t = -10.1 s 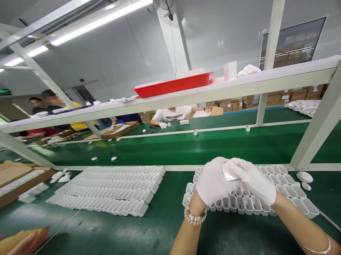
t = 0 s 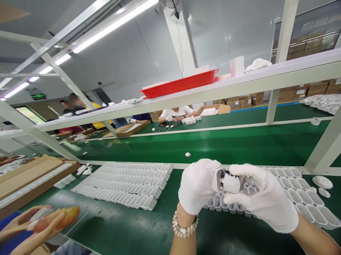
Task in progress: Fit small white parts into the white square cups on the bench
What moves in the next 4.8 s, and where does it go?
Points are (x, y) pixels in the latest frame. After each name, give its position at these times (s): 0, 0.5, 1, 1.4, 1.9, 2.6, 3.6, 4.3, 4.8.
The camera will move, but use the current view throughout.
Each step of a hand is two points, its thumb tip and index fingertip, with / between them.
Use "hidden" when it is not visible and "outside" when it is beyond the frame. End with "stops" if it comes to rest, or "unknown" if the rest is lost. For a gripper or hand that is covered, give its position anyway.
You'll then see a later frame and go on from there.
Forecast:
white square cup: hidden (213, 181) (216, 178) (216, 177) (225, 178) (230, 191) (220, 166) (272, 158) (272, 158)
small white and black insert: (231, 183) (229, 182) (226, 178) (222, 177) hidden hidden hidden hidden hidden
white square cup: hidden hidden hidden hidden hidden hidden (184, 206) (185, 204) (182, 178)
small white and black insert: (188, 154) (188, 154) (188, 154) (188, 154) (188, 154) (188, 154) hidden (239, 155) hidden
right hand: (224, 195)/(223, 175) (225, 192)/(222, 172) (218, 195)/(220, 163) (222, 195)/(219, 161) (215, 209)/(218, 158) (231, 188)/(220, 180) (225, 153)/(226, 155) (237, 147)/(237, 145) unknown

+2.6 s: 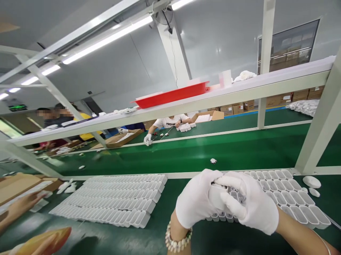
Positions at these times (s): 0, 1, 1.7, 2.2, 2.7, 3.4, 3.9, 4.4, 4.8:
white square cup: (217, 195) (212, 172) (258, 161) stops
white square cup: hidden (179, 217) (180, 215) (177, 187) (192, 189) (203, 189) stops
small white and black insert: (213, 161) hidden (233, 160) hidden hidden (214, 188) (213, 188) stops
left hand: (226, 197)/(223, 178) (179, 195)/(175, 180) (191, 206)/(189, 199) (183, 192)/(181, 180) (195, 194)/(200, 177) (199, 194)/(207, 177) (197, 195)/(206, 178) stops
right hand: (224, 193)/(214, 186) (219, 159)/(220, 161) (232, 152)/(231, 151) unknown

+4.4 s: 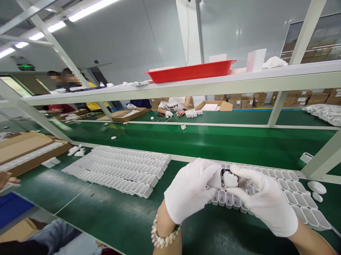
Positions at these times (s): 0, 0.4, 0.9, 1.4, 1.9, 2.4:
white square cup: (215, 178) (214, 178) (214, 180) (215, 181) (217, 185) (220, 188)
small white and black insert: (230, 179) (228, 179) (227, 180) (226, 181) (226, 184) (224, 188)
left hand: (208, 181)/(220, 169) (209, 180)/(220, 169) (207, 182)/(220, 170) (208, 185)/(223, 171) (211, 187)/(226, 170) (218, 191)/(228, 169)
right hand: (232, 185)/(229, 173) (229, 185)/(225, 171) (227, 188)/(223, 172) (225, 191)/(219, 173) (231, 198)/(231, 173) (232, 206)/(232, 182)

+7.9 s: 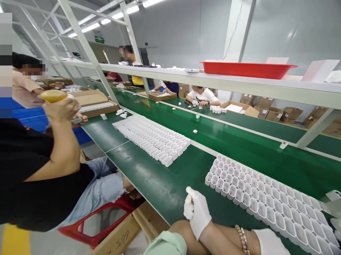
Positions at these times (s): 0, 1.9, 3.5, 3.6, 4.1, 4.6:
white square cup: (208, 179) (208, 179) (201, 207) (203, 206) (228, 221) (231, 218)
small white and black insert: (195, 131) (195, 131) hidden (224, 149) (238, 229) (237, 234)

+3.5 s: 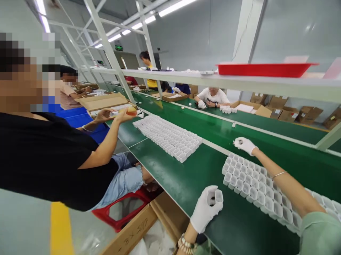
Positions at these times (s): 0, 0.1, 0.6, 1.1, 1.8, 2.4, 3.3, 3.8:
white square cup: (218, 198) (220, 197) (245, 212) (247, 209) (247, 209) (248, 211) (256, 215) (261, 225)
small white and black insert: hidden (240, 145) (254, 221) (251, 226) (250, 226) (249, 226) (249, 228) hidden
left hand: (221, 202)/(217, 188) (221, 206)/(217, 189) (232, 229)/(241, 211) (236, 231)/(241, 211) (237, 233)/(244, 213) (237, 232)/(239, 214) (246, 240)/(243, 216) outside/(251, 225)

